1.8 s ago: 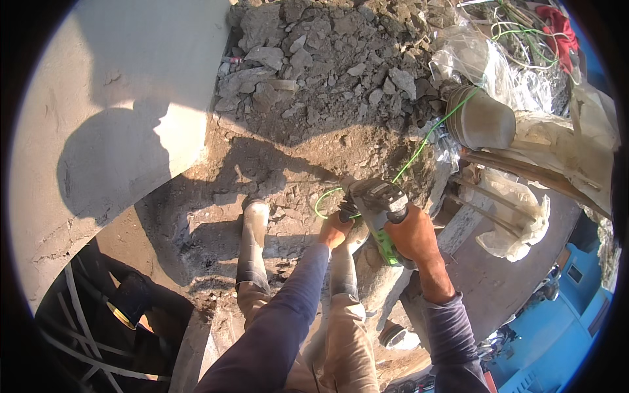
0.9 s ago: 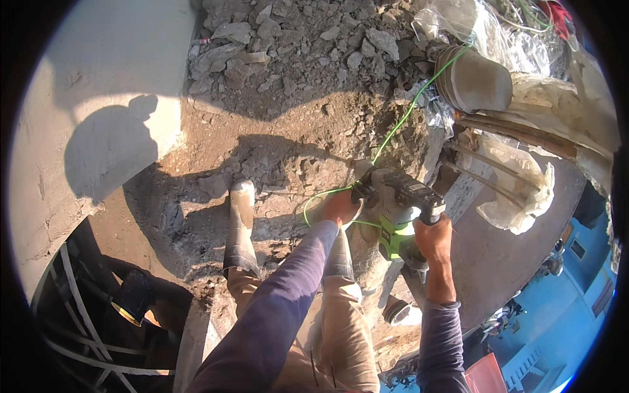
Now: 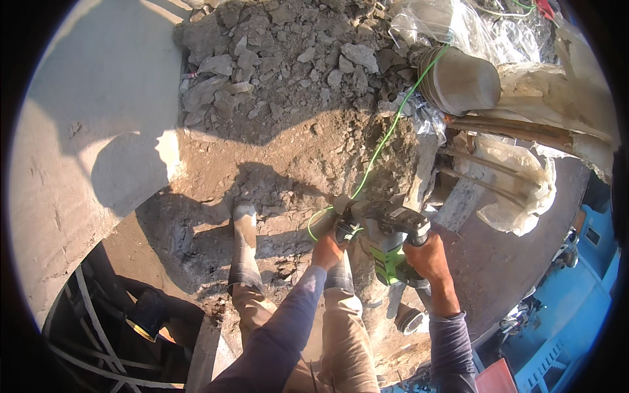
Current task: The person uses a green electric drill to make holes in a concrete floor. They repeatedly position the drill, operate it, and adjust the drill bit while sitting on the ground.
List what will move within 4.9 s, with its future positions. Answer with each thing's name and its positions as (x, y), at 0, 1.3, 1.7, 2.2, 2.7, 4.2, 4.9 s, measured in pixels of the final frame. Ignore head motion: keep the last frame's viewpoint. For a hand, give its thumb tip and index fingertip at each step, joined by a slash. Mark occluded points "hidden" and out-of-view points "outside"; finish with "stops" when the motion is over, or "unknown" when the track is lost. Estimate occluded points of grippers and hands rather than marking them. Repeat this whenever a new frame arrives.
green and grey electric hammer drill: (384, 234) (392, 225) (397, 204) (386, 229) (381, 227) (406, 248) (353, 280)
left hand: (351, 238)/(339, 230) (363, 222)/(356, 212) (366, 208)/(360, 206) (351, 227)/(345, 218) (350, 228)/(342, 218) (372, 240)/(363, 231) (321, 271)/(314, 261)
right hand: (406, 241)/(411, 234) (406, 235)/(415, 225) (413, 202)/(420, 199) (400, 244)/(405, 242) (396, 246)/(401, 245) (424, 258)/(424, 256) (371, 304)/(376, 297)

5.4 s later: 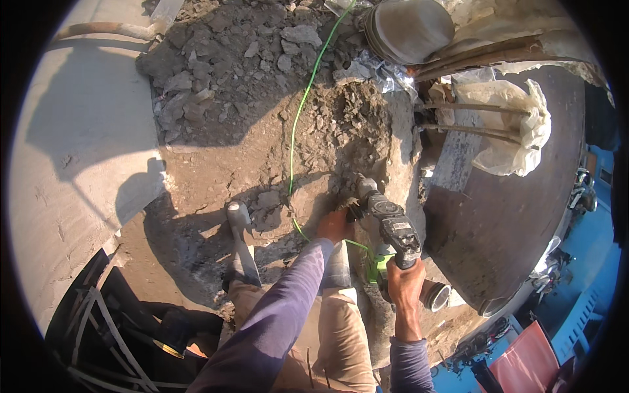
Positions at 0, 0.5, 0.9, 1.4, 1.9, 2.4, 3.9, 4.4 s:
green and grey electric hammer drill: (388, 224) (390, 221) (381, 226) (362, 247) (360, 213) (392, 191) (378, 203) (369, 169)
left hand: (353, 220)/(347, 212) (356, 214)/(351, 207) (353, 215)/(345, 206) (333, 239)/(323, 231) (338, 210)/(332, 201) (355, 191)/(348, 184) (351, 199)/(344, 190) (348, 175)/(340, 172)
right hand: (393, 259)/(399, 253) (403, 243)/(410, 242) (392, 249)/(400, 247) (371, 290)/(379, 282) (362, 255)/(373, 247) (414, 195)/(413, 202) (371, 237)/(383, 232) (365, 180)/(382, 179)

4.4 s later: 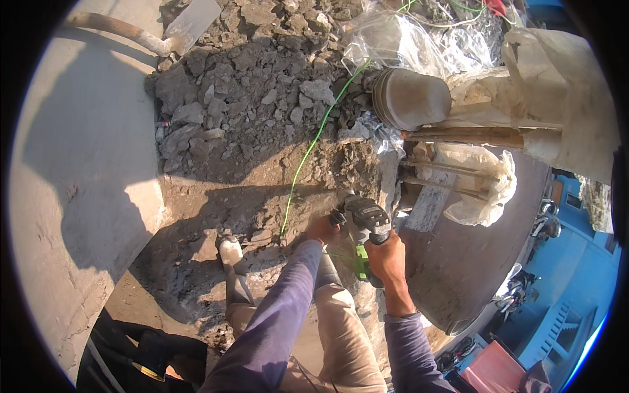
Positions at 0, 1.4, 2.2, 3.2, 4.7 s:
green and grey electric hammer drill: (364, 224) (408, 256) (340, 326) (252, 287) (201, 253)
left hand: (341, 224)/(333, 220) (362, 262)/(353, 256) (297, 292)/(327, 298) (260, 320)/(252, 315) (218, 256)/(205, 262)
right hand: (368, 239)/(380, 238) (425, 292)/(428, 285) (367, 373)/(370, 353) (325, 284)/(322, 270) (247, 273)/(247, 261)

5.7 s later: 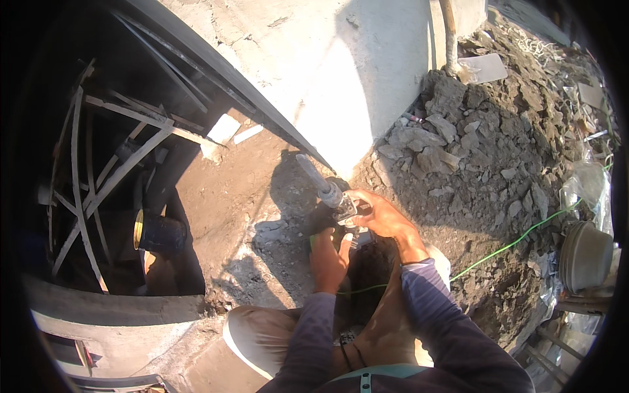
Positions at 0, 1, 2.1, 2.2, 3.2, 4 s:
green and grey electric hammer drill: (332, 211) (347, 228) (346, 239) stops
left hand: (347, 239)/(329, 227) (346, 227)/(326, 209) (351, 235)/(325, 211) (350, 235)/(325, 211) (335, 208)/(324, 194) (333, 209)/(322, 196)
right hand: (350, 223)/(345, 195) (367, 220)/(359, 209) (360, 229)/(363, 221) (360, 230)/(363, 221) (370, 215)/(367, 207) (360, 222)/(362, 212)

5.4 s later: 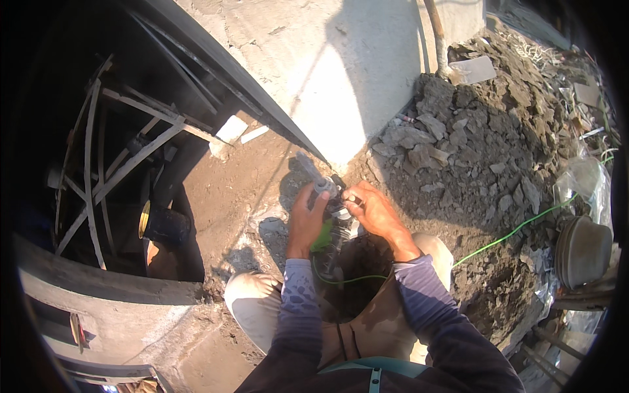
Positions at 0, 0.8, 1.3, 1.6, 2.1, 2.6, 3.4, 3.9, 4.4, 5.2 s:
green and grey electric hammer drill: (332, 221) (344, 216) stops
left hand: (326, 193)/(317, 183) (336, 189)/(325, 177) stops
right hand: (348, 205)/(349, 196) (356, 200)/(358, 192) (357, 200)/(360, 193) (358, 201)/(359, 195) (359, 201)/(360, 193) stops

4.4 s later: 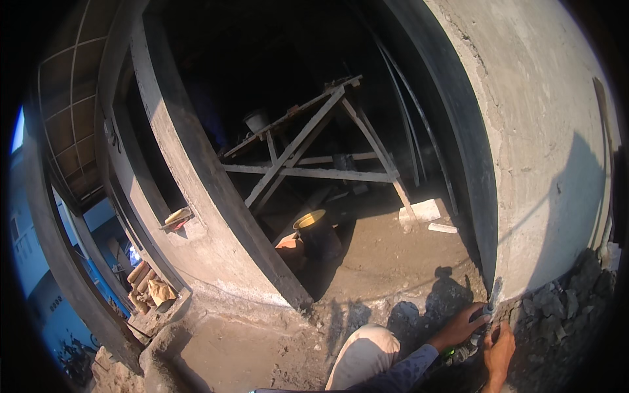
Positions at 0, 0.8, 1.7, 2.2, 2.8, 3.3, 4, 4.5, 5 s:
left hand: (488, 316)/(485, 303) (488, 316)/(484, 304) (483, 311)/(479, 300) (481, 316)/(477, 303) (482, 314)/(479, 303) (481, 314)/(476, 302) (476, 319)/(475, 307) (474, 328)/(476, 318) (474, 326)/(475, 317)
right hand: (491, 339)/(497, 331) (492, 339)/(496, 333) (484, 328)/(490, 327) (483, 332)/(489, 331) (483, 331)/(489, 331) (484, 332)/(487, 328) (496, 325)/(496, 317) (488, 330)/(491, 323) (488, 330)/(489, 324)

